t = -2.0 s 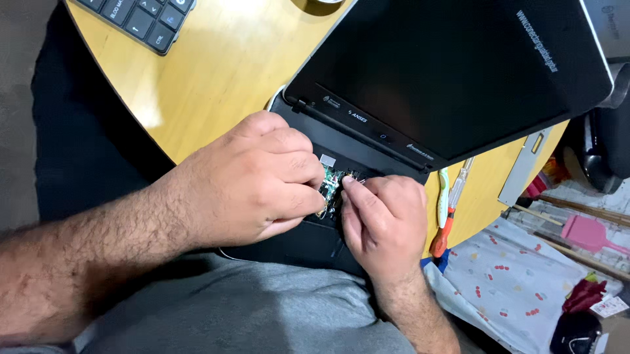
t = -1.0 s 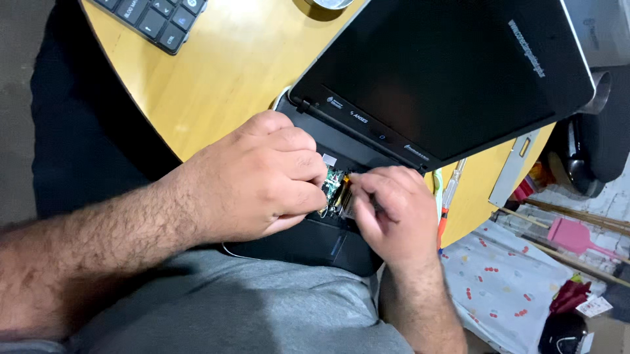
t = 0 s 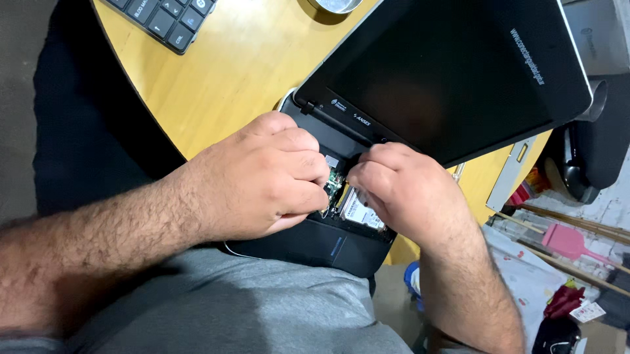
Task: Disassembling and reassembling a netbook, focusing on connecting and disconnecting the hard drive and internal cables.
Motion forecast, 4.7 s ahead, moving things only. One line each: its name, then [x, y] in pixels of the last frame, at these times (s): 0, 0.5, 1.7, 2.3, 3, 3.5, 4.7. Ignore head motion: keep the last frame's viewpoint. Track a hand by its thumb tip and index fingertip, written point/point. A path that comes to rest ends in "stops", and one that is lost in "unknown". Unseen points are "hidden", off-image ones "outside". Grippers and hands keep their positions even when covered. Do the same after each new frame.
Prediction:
right hand: [354, 180]/[352, 180] [350, 183]/[352, 179] [350, 195]/[350, 178] [349, 183]/[355, 177] [347, 184]/[348, 179] [344, 184]/[345, 177] [347, 178]/[349, 184]

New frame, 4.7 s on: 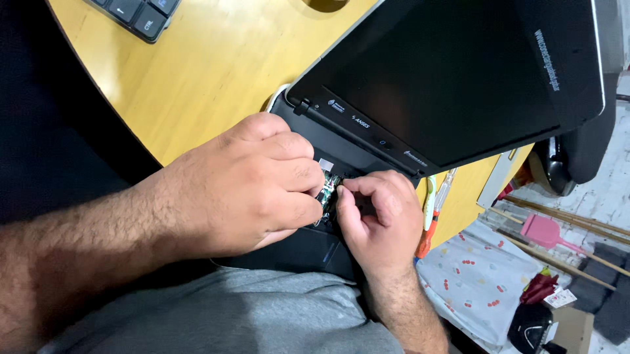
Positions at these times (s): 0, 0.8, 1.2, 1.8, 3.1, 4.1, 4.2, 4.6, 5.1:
left hand: [307, 205]/[291, 215] [308, 203]/[289, 214] [308, 206]/[289, 214] [306, 203]/[284, 215] [304, 244]/[304, 196] [314, 238]/[315, 198] [319, 240]/[329, 191] [316, 218]/[322, 200] [315, 209]/[291, 199]
right hand: [345, 184]/[347, 191] [344, 195]/[342, 185] [345, 193]/[341, 186] [348, 193]/[348, 187] [342, 197]/[342, 188] [338, 194]/[342, 187] [338, 196]/[341, 185] [336, 195]/[337, 180] [329, 217]/[329, 190]

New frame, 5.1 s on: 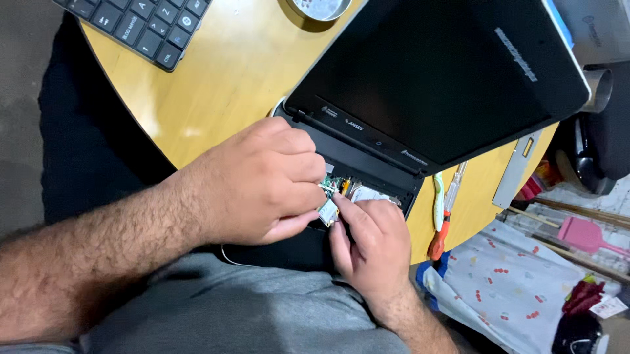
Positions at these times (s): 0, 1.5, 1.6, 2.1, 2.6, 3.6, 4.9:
left hand: [319, 211]/[298, 202] [318, 204]/[294, 200] [318, 209]/[297, 201] [331, 207]/[316, 190] [337, 186]/[335, 187] [329, 189]/[339, 183] [338, 194]/[336, 182]
right hand: [336, 220]/[335, 195] [347, 184]/[350, 178] [348, 184]/[350, 179] [347, 199]/[349, 183] [353, 214]/[365, 191] [366, 214]/[364, 191] [371, 210]/[367, 195]

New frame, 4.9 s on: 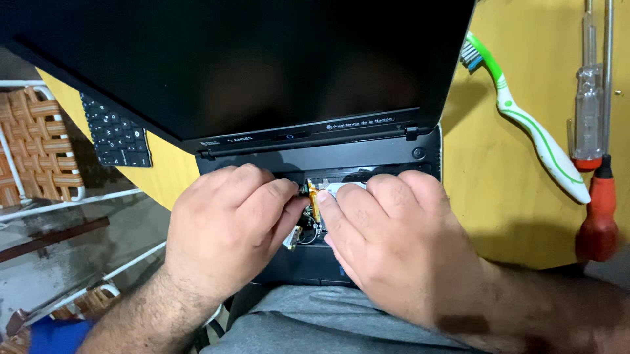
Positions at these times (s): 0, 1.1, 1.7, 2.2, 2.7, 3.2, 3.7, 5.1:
clear-handled tester screwdriver: [589, 93] [589, 93] [589, 93] [589, 93] [589, 93] [589, 93] [596, 55] [334, 190]
left hand: [305, 201]/[290, 191] [297, 204]/[286, 197] [304, 197]/[287, 208] [302, 196]/[295, 203] [310, 199]/[291, 211] [304, 198]/[276, 202] [300, 191]/[276, 201] [298, 191]/[269, 201]
right hand: [324, 218]/[322, 196] [324, 232]/[322, 197] [326, 235]/[322, 200] [328, 236]/[327, 196] [324, 241]/[324, 203] outside [574, 103]/[612, 57] [357, 203]/[351, 184]

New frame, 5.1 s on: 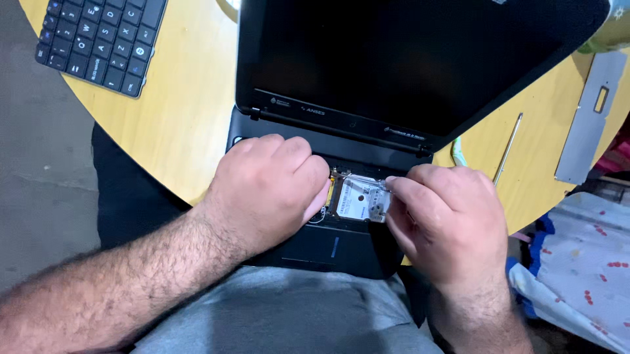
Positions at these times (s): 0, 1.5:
clear-handled tester screwdriver: [372, 184] [359, 178]
right hand: [384, 197]/[395, 182] [375, 186]/[379, 169]

